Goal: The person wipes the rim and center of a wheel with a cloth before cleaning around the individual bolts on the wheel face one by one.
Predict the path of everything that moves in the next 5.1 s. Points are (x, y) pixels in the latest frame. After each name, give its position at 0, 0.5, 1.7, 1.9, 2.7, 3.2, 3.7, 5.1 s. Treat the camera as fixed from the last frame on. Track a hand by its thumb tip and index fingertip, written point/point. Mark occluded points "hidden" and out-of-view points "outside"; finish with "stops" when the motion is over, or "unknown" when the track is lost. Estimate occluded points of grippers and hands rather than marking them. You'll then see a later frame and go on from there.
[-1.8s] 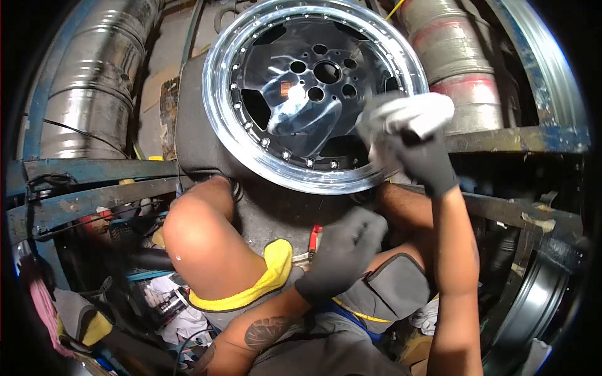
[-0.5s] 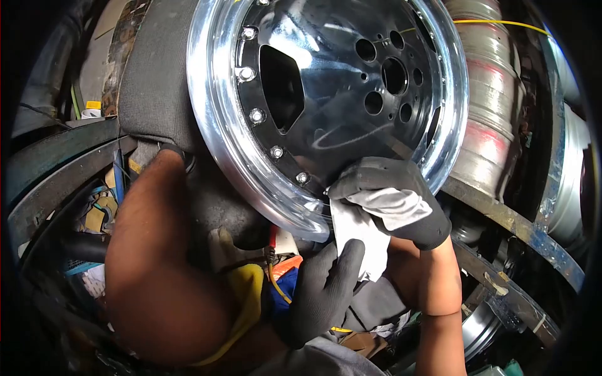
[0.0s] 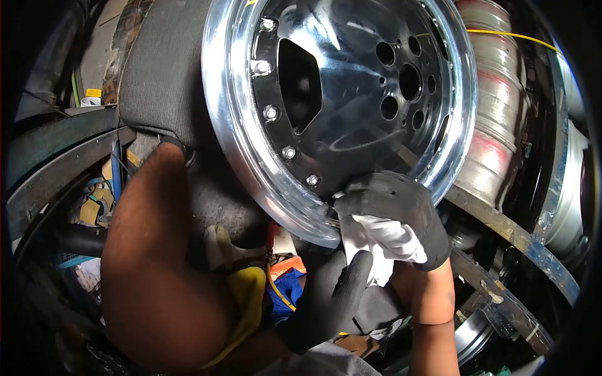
left hand: (360, 267)/(360, 265) (372, 279)/(372, 264) (372, 280)/(376, 265) (370, 280)/(374, 269) (375, 277)/(376, 272) (366, 284)/(367, 267) (369, 272)/(369, 270) (363, 280)/(368, 264)
right hand: (362, 233)/(346, 202) (362, 237)/(355, 218) (361, 231)/(341, 207) (356, 238)/(344, 206) (366, 231)/(358, 200) (359, 232)/(350, 208) stops

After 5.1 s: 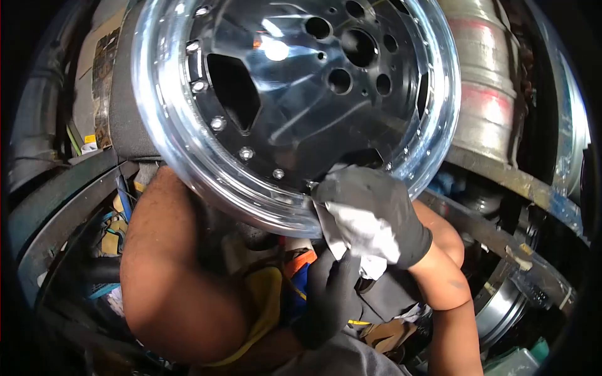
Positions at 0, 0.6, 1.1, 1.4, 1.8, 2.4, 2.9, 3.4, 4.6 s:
white cloth: (361, 235) (372, 220) (363, 235) (407, 209) (473, 195) (451, 123) (439, 299) (440, 302) (413, 281)
black wheel with chrome rim: (301, 79) (301, 79) (301, 79) (301, 79) (301, 79) (340, 67) stops
left hand: (356, 267)/(359, 250) (365, 262)/(371, 255) (365, 262)/(370, 248) (383, 262)/(389, 243) (311, 255)/(268, 222) (330, 228)/(321, 233) (348, 319)/(344, 270) (326, 320)/(321, 281) (361, 268)/(380, 261)
right hand: (336, 221)/(324, 193) (346, 213)/(329, 191) (338, 219)/(321, 191) (406, 203)/(406, 176) (484, 162)/(475, 154) (477, 90)/(463, 88) (413, 358)/(423, 353) (466, 313)/(490, 284) (405, 283)/(398, 258)

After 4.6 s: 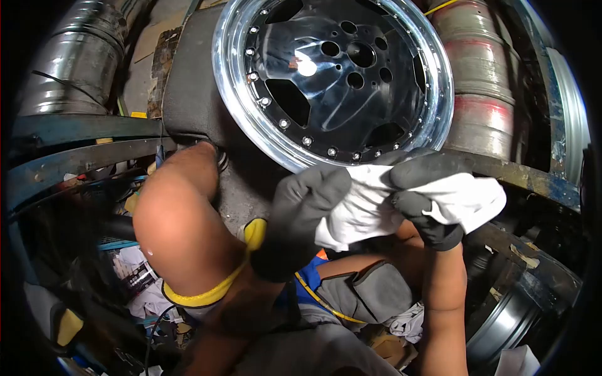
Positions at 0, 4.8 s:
white cloth: (390, 202) (363, 186)
right hand: (383, 202)/(374, 177) (348, 182)/(330, 158)

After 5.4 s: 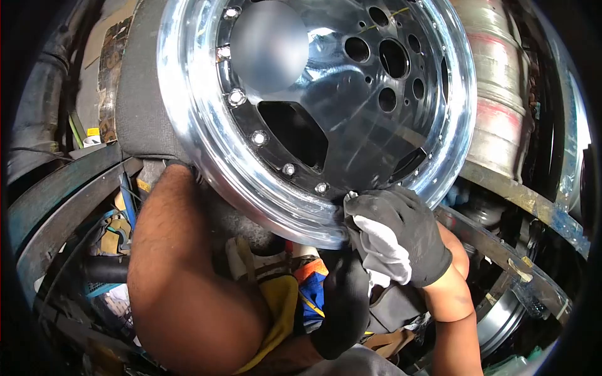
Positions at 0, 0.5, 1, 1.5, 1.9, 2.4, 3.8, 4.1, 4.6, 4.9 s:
white cloth: (380, 249) (398, 253) (400, 256) (400, 238) (401, 240) (400, 243) (397, 242) (441, 249) (434, 293) (424, 283)
left hand: (312, 244)/(318, 229) (357, 266)/(358, 250) (383, 278)/(381, 260) (394, 285)/(391, 265) (371, 272)/(363, 247) (322, 251)/(308, 221) (393, 275)/(388, 259) (383, 286)/(389, 269) (407, 290)/(398, 268) (397, 267)/(404, 253)
right hand: (362, 234)/(352, 206) (381, 233)/(363, 217) (381, 240)/(365, 214) (381, 244)/(370, 210) (376, 238)/(369, 201) (377, 230)/(367, 206) (379, 224)/(365, 205) (444, 224)/(437, 195) (444, 291)/(439, 262) (411, 269)/(412, 260)

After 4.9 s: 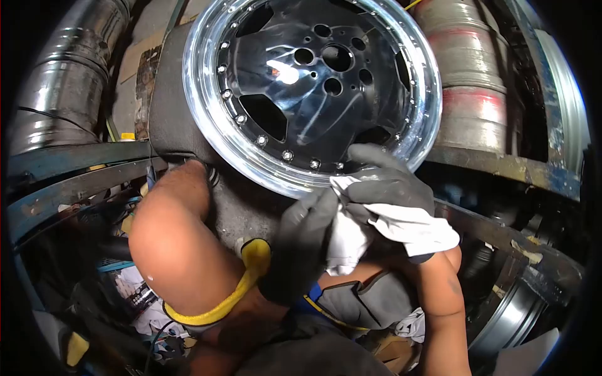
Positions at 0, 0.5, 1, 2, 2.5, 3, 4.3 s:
white cloth: (372, 226) (356, 191) (345, 203) (355, 188) (356, 172) (355, 194) (350, 184)
left hand: (335, 202)/(351, 198) (336, 222)/(334, 204) (342, 222)/(348, 208) (343, 228)/(344, 198) (347, 231)/(343, 198) (347, 234)/(344, 212) (347, 227)/(343, 209)
right hand: (351, 206)/(347, 194) (346, 189)/(333, 171) (325, 185)/(314, 158) (332, 171)/(333, 166) (332, 171)/(334, 160) (323, 187)/(311, 161) (329, 188)/(320, 168)

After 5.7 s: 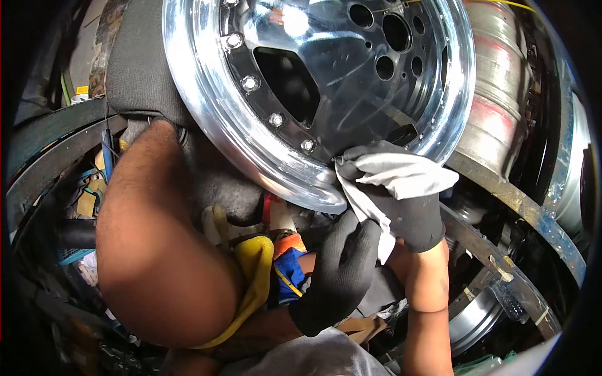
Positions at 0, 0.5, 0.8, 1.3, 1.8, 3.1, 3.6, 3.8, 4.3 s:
white cloth: (388, 188) (412, 203) (450, 262) outside (457, 215) (515, 305) (457, 222) (453, 277) (429, 340)
black wheel with chrome rim: (327, 61) (327, 61) (327, 61) (371, 49) (372, 39) stops
small flat scraper tool: hidden hidden hidden hidden hidden hidden (479, 130) (501, 159) (527, 266)
left hand: (371, 242)/(367, 227) (394, 249)/(399, 235) (416, 262)/(417, 244) unknown
right hand: (351, 183)/(352, 173) (378, 204)/(369, 183) (447, 290)/(423, 248) (495, 184)/(489, 157) (464, 237)/(488, 167) unknown

